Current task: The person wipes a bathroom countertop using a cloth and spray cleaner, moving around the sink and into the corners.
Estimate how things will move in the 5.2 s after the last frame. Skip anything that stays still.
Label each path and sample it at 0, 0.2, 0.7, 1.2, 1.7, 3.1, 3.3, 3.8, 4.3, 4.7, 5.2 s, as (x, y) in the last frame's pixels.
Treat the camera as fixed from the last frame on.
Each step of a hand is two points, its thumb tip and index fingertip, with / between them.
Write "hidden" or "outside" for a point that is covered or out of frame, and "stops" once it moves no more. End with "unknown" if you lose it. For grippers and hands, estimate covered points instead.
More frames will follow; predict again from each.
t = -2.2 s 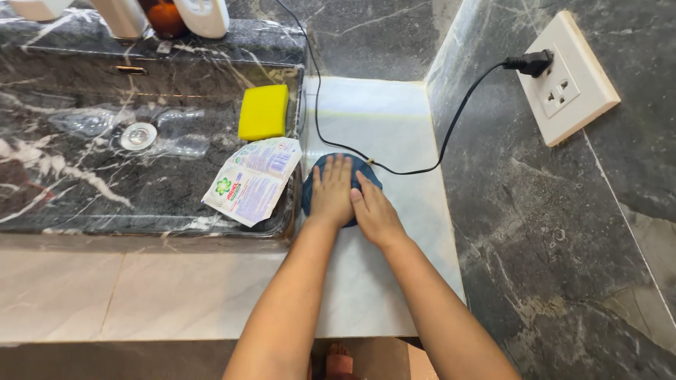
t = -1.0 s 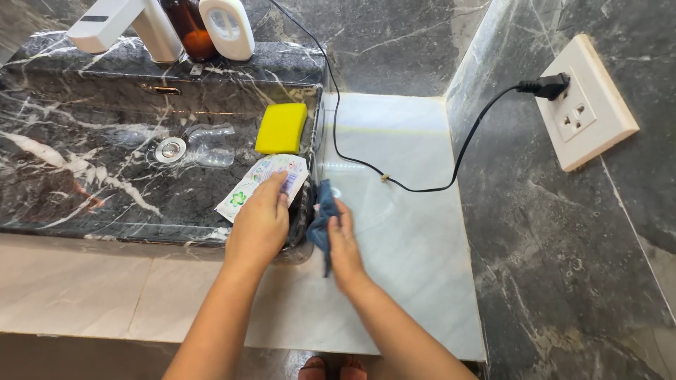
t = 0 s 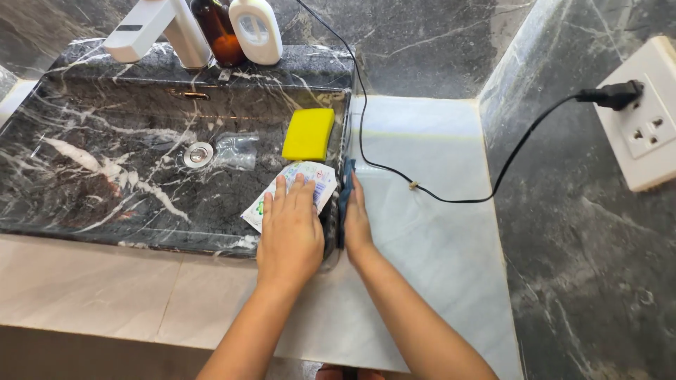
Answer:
dark blue cloth: (345, 201) (341, 198) (355, 140) (354, 186) (353, 206) (353, 146) (359, 133) (359, 157) (354, 106) (359, 101) (349, 159)
left hand: (310, 209)/(308, 183) (312, 210)/(308, 183) (314, 210)/(311, 178) (313, 209)/(308, 183) (316, 212)/(310, 188) (328, 204)/(322, 179) (328, 206)/(321, 177) (328, 203)/(318, 179) (326, 202)/(317, 178) (323, 201)/(317, 178) (319, 200)/(312, 176)
right hand: (355, 190)/(350, 170) (351, 190)/(348, 167) (362, 130)/(357, 114) (362, 171)/(356, 157) (360, 193)/(353, 174) (359, 134)/(351, 120) (364, 119)/(354, 110) (361, 142)/(354, 136) (361, 98)/(355, 82) (358, 85)/(353, 79) (355, 150)/(347, 136)

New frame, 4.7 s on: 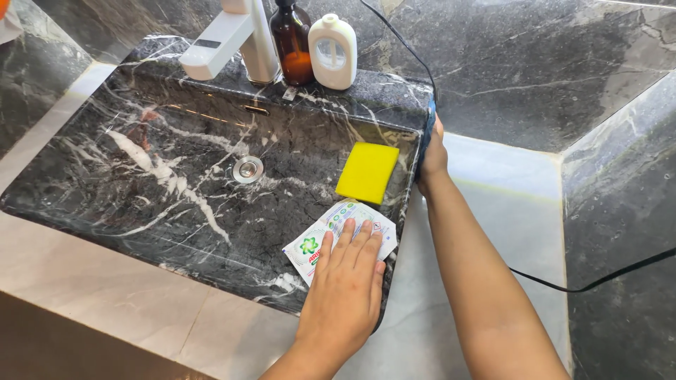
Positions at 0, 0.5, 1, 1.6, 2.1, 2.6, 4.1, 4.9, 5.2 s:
dark blue cloth: (427, 135) (406, 202) (426, 143) (415, 185) (402, 242) (429, 142) (399, 274) (376, 321) (398, 299)
left hand: (379, 267)/(375, 236) (374, 266)/(370, 232) (380, 265)/(376, 232) (378, 265)/(375, 233) (379, 269)/(374, 234) (383, 263)/(376, 229) (384, 271)/(376, 235) (357, 276)/(360, 244) (307, 251)/(303, 220)
right hand: (431, 119)/(425, 108) (417, 195)/(407, 174) (432, 131)/(424, 117) (424, 179)/(415, 160) (410, 227)/(398, 206) (431, 122)/(412, 124) (401, 264)/(403, 233) (394, 317)/(396, 277) (418, 284)/(404, 258)

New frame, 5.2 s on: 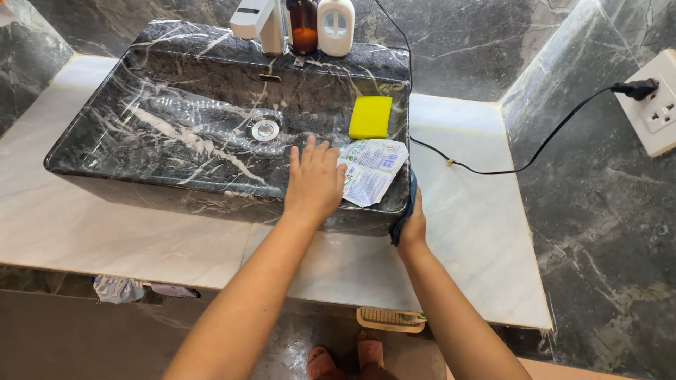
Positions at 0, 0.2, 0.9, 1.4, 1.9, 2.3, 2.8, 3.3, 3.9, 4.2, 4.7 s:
dark blue cloth: (405, 209) (385, 231) (385, 233) (403, 190) (382, 230) (397, 216) (368, 222) (338, 227) (358, 219) (300, 219) (367, 220)
left hand: (344, 167)/(335, 149) (343, 168)/(332, 148) (340, 168)/(329, 149) (340, 170)/(329, 148) (339, 166)/(331, 152) (340, 166)/(331, 152) (347, 169)/(337, 157) (341, 171)/(333, 164) stops
right hand: (419, 190)/(402, 181) (408, 218)/(407, 198) (392, 225)/(399, 214) (411, 173)/(400, 159) (397, 221)/(406, 205) (417, 199)/(400, 188) (374, 229)/(394, 220) (307, 225)/(347, 220) (348, 224)/(384, 226) (301, 220)/(343, 222) (387, 226)/(410, 211)

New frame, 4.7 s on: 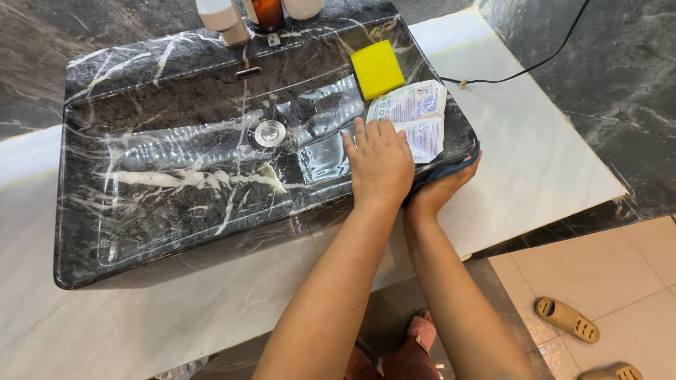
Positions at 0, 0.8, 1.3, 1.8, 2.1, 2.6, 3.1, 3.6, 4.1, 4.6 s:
dark blue cloth: (438, 174) (422, 181) (420, 178) (403, 179) (411, 178) (308, 209) (405, 178) (269, 232) (363, 197) (257, 225)
left hand: (401, 135)/(387, 129) (403, 137)/(386, 126) (415, 189)/(421, 173) (416, 207)/(435, 179) (431, 199)/(449, 178) (330, 198)/(301, 197) (423, 179)/(410, 159) (275, 219)/(259, 207) (377, 179)/(359, 173) (268, 227)/(252, 202)
right hand: (472, 170)/(474, 148) (378, 202)/(421, 184) (405, 188)/(425, 179) (463, 165)/(463, 151) (464, 127)/(457, 110) (433, 133)/(423, 117) (439, 125)/(431, 107) (439, 126)/(430, 108) (440, 125)/(432, 110) (348, 167)/(341, 144)

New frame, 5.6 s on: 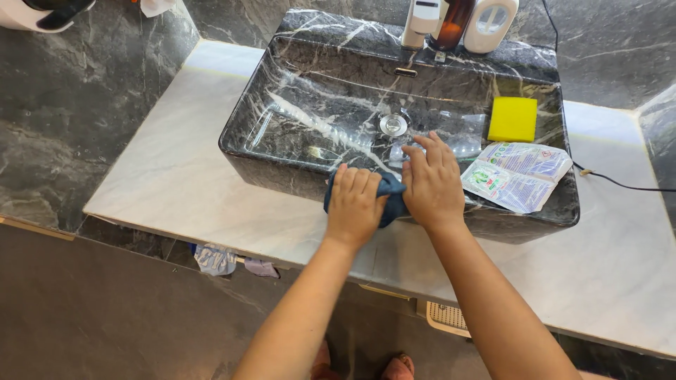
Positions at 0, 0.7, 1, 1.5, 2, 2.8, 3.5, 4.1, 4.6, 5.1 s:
dark blue cloth: (370, 195) (264, 174) (334, 192) (270, 179) (258, 182) (310, 197) (342, 194) (264, 168) (241, 161) (262, 112)
left hand: (388, 195)/(379, 176) (273, 156)/(263, 155) (351, 181)/(340, 174) (281, 163)/(270, 161) (273, 169)/(263, 162) (320, 186)/(316, 179) (359, 185)/(349, 183) (264, 154)/(258, 154) (234, 148)/(219, 130) (253, 92)/(252, 96)
right hand: (407, 163)/(407, 149) (409, 167)/(408, 152) (408, 168)/(406, 151) (405, 170)/(411, 147) (403, 170)/(409, 149) (401, 171)/(409, 147) (399, 169)/(405, 146) (408, 167)/(416, 145) (324, 152)/(330, 127) (294, 129)/(305, 109)

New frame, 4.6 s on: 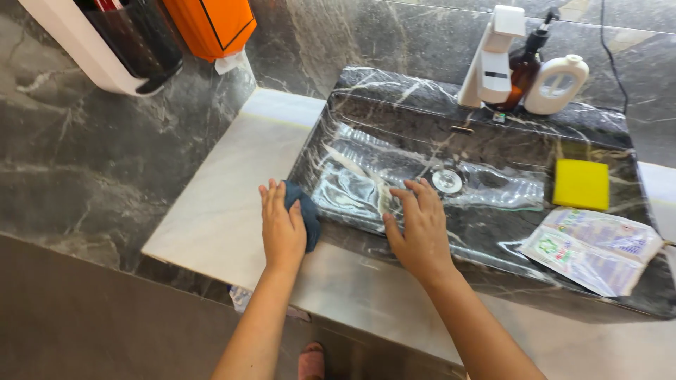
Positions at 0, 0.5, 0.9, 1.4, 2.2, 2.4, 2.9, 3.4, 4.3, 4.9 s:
dark blue cloth: (300, 214) (317, 162) (335, 142) (312, 177) (323, 148) (330, 132) (331, 142) (295, 217) (333, 145) (313, 175)
left hand: (294, 202)/(281, 183) (311, 143)/(309, 146) (331, 121)/(329, 126) (310, 160)/(303, 163) (321, 128)/(314, 135) (328, 113)/(322, 119) (330, 121)/(323, 125) (294, 191)/(286, 195) (328, 121)/(325, 126) (314, 152)/(308, 153)
right hand: (388, 215)/(395, 191) (354, 186)/(366, 167) (362, 189)/(368, 173) (362, 189)/(370, 173) (357, 192)/(364, 177) (356, 190)/(365, 173) (360, 189)/(367, 173) (361, 192)/(366, 179) (363, 190)/(371, 176) (360, 189)/(365, 175)

